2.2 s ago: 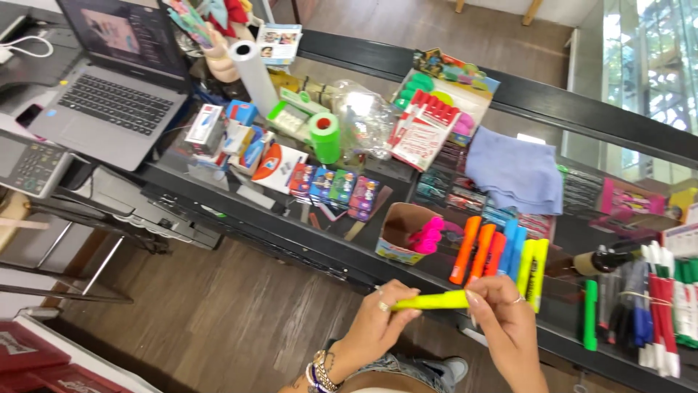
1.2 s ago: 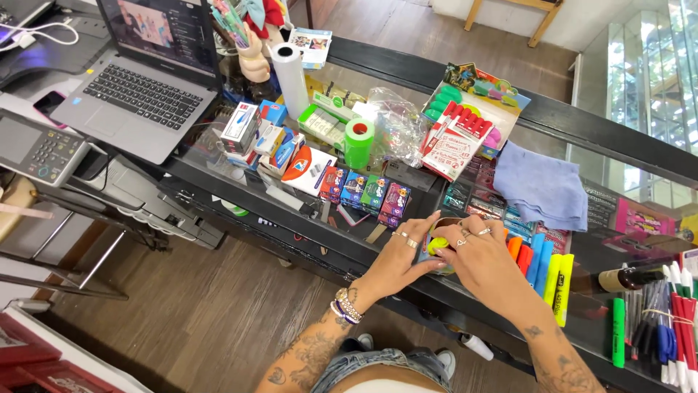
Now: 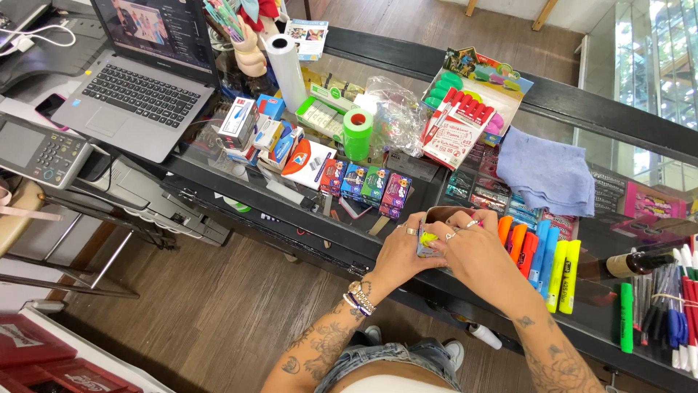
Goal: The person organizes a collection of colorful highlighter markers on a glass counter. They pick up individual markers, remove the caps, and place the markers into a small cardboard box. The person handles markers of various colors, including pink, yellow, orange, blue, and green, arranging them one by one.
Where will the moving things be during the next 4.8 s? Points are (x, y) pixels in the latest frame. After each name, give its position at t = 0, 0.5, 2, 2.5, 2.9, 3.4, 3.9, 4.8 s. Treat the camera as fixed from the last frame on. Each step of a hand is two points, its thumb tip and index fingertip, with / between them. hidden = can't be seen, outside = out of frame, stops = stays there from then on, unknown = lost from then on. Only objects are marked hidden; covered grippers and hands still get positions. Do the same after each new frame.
right hand: (430, 244)/(440, 246) (438, 243)/(437, 235) (434, 241)/(434, 227) (434, 237)/(436, 224) (437, 244)/(440, 241) (433, 245)/(432, 227) (439, 251)/(436, 238) (570, 273)/(595, 263)

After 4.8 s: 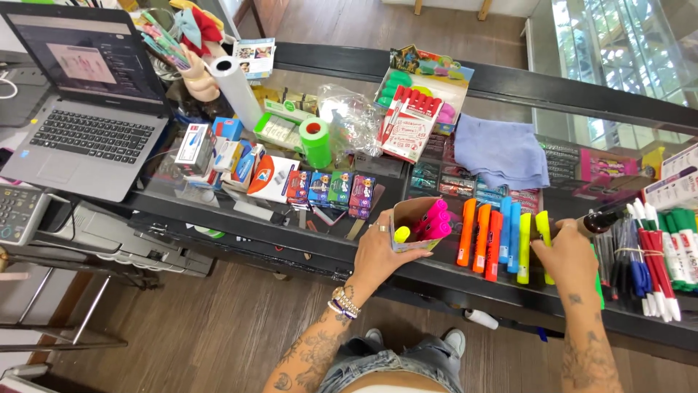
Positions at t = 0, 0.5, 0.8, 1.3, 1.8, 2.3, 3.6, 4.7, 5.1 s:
yellow highlighter: (545, 242) (542, 209) (432, 203) (399, 223) (401, 223) (401, 221) (399, 227) stops
right hand: (537, 244)/(557, 230) (532, 220)/(586, 170) (443, 210)/(436, 172) (398, 214)/(390, 214) (396, 233)/(393, 222) (395, 229)/(393, 220) (395, 263)/(402, 219) (527, 242)/(543, 252) (531, 234)/(556, 236)

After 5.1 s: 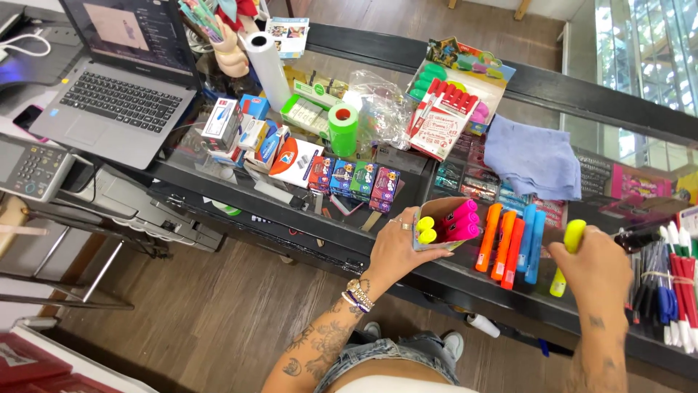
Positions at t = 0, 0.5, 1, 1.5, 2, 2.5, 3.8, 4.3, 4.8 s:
small cardboard highlighter box: (440, 226) (438, 229) (432, 232) (430, 232) (430, 232) (428, 232) (430, 231) (438, 226) (439, 242)
yellow highlighter: (426, 237) (426, 237) (426, 237) (426, 237) (426, 237) (426, 237) (426, 237) (428, 235) (427, 277)
yellow highlighter: (424, 225) (424, 225) (424, 225) (424, 225) (424, 225) (424, 225) (424, 225) (423, 224) (421, 267)
yellow highlighter: (567, 258) (448, 210) (416, 212) (416, 213) (420, 215) (423, 214) (419, 216) (422, 213) (422, 255)
bunch of pink highlighters: (462, 222) (462, 222) (462, 222) (462, 222) (462, 222) (462, 222) hidden (463, 223) (471, 255)
left hand: (449, 255)/(419, 214) (450, 255)/(422, 214) (449, 253)/(420, 213) (447, 253)/(419, 213) (448, 254)/(419, 214) (445, 253)/(421, 213) (443, 256)/(421, 211) (439, 259)/(423, 202) (431, 250)/(433, 228)
right hand: (555, 247)/(581, 252) (449, 224)/(451, 205) (433, 213)/(417, 198) (426, 217)/(418, 203) (426, 221)/(421, 208) (425, 219)/(426, 208) (430, 201)/(428, 191) (563, 265)/(564, 260) (471, 274)/(495, 232)

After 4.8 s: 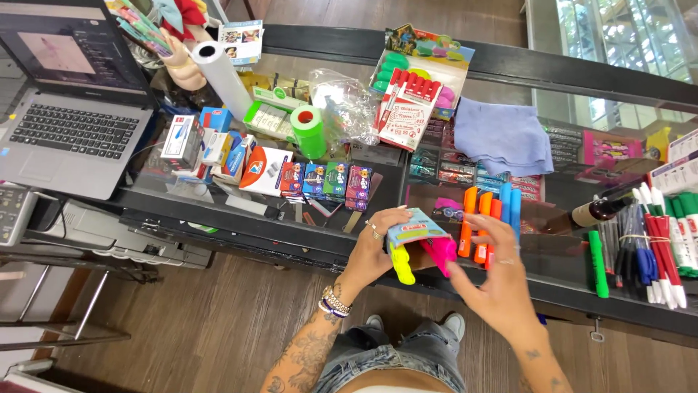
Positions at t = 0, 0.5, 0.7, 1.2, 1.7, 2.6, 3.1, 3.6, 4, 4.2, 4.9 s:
small cardboard highlighter box: (418, 235) (413, 232) (412, 232) (412, 231) (415, 223) (418, 218) stops
yellow highlighter: (406, 275) (403, 273) (407, 268) (405, 267) (405, 245) (409, 233) stops
yellow highlighter: (401, 264) (398, 262) (401, 257) (399, 256) (398, 234) (404, 221) stops
yellow highlighter: (398, 253) (395, 251) (398, 247) (396, 244) (395, 222) (401, 210) stops
orange highlighter: (467, 222) (467, 222) (467, 222) (467, 222) (467, 222) (503, 183) (435, 236) (421, 235) stops
bunch of pink highlighters: (441, 251) (442, 250) (443, 243) (441, 242) (436, 219) (440, 210) stops
left hand: (411, 244)/(409, 222) (420, 256)/(405, 224) (420, 251)/(407, 221) (421, 251)/(405, 221) (424, 248)/(395, 212) (420, 242)/(396, 191) (422, 245)/(399, 200) (417, 248)/(397, 200) (419, 248)/(399, 203) (425, 246)/(406, 200) (434, 249)/(404, 196)
right hand: (451, 264)/(469, 219) (419, 236)/(431, 217) (422, 229)/(432, 214) (421, 228)/(429, 212) (506, 247)/(511, 243) (498, 194)/(499, 195) (426, 244)/(431, 209) (416, 243)/(412, 222) (425, 247)/(419, 227) (424, 246)/(414, 224) (428, 239)/(417, 206)

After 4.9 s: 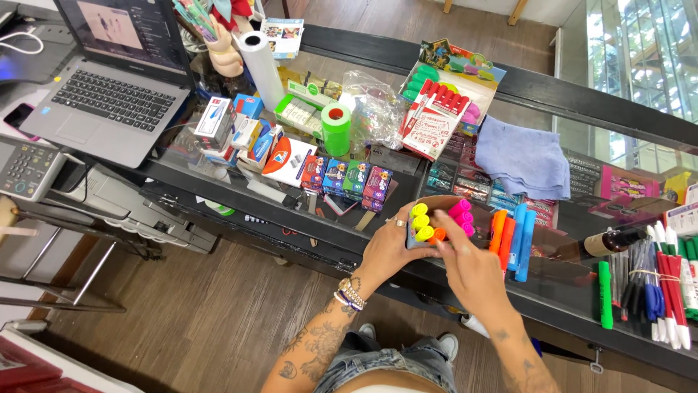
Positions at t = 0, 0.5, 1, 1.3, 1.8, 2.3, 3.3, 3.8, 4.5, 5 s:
orange highlighter: (437, 235) (456, 234) stops
blue highlighter: (525, 246) (525, 246) (577, 206) (556, 208) (475, 231) (460, 234) (458, 241) (463, 242) stops
blue highlighter: (516, 237) (516, 237) (516, 237) (516, 237) (516, 237) (516, 237) (516, 237) (516, 237) (590, 217) (479, 232)
left hand: (447, 253)/(422, 199) (441, 254)/(417, 205) (440, 253)/(417, 208) (440, 252)/(419, 208) (438, 251)/(418, 208) (437, 251)/(416, 210) (438, 254)/(418, 209) (439, 252)/(418, 209) (433, 257)/(418, 214) (425, 256)/(420, 217)
right hand: (443, 241)/(436, 209) (535, 252)/(550, 245) (552, 241)/(542, 227) (520, 232)/(517, 223) (456, 242)/(457, 240) (463, 245)/(446, 230) (449, 245)/(462, 253) (550, 218)/(545, 199) (565, 222)/(572, 217) (463, 241)/(458, 224)

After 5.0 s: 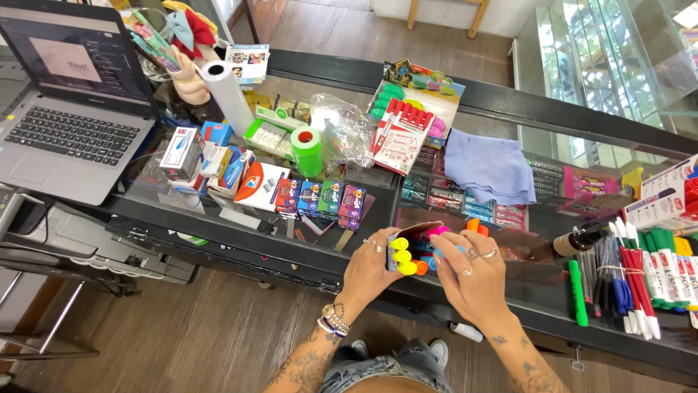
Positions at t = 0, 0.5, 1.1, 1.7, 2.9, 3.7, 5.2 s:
small cardboard highlighter box: (414, 247) (417, 248) (415, 246) (414, 244) (416, 245) (416, 245) (379, 235)
yellow highlighter: (407, 267) (407, 267) (407, 267) (407, 267) (407, 267) (407, 267) (340, 243)
yellow highlighter: (402, 257) (402, 257) (402, 257) (402, 257) (402, 257) (402, 257) (335, 233)
yellow highlighter: (399, 243) (399, 243) (399, 243) (399, 243) (399, 243) (399, 243) (335, 222)
orange highlighter: (421, 267) (421, 267) (421, 267) (421, 267) (421, 267) (421, 267) (349, 238)
orange highlighter: (472, 227) (472, 227) (472, 227) (472, 227) (476, 247) (413, 251) (343, 213)
red-orange highlighter: (482, 233) (482, 233) (506, 266) (439, 265) (423, 254) (423, 254) (340, 217)
blue highlighter: (433, 263) (433, 263) (433, 263) (433, 263) (433, 263) (433, 263) (358, 228)
blue highlighter: (447, 252) (432, 247) (432, 247) (432, 247) (432, 247) (432, 247) (352, 214)
bunch of pink highlighters: (436, 233) (436, 233) (436, 233) (436, 233) (436, 233) (436, 233) (370, 214)
left hand: (407, 271)/(398, 233) (407, 273)/(399, 221) (407, 272)/(399, 224) (406, 270)/(398, 226) (408, 267)/(398, 230) (408, 270)/(397, 233) (389, 258)/(377, 229)
right hand: (440, 255)/(433, 238) (478, 253)/(491, 237) (497, 271)/(513, 259) (441, 275)/(441, 271) (465, 238)/(480, 219) (421, 260)/(423, 238) (438, 267)/(440, 237)

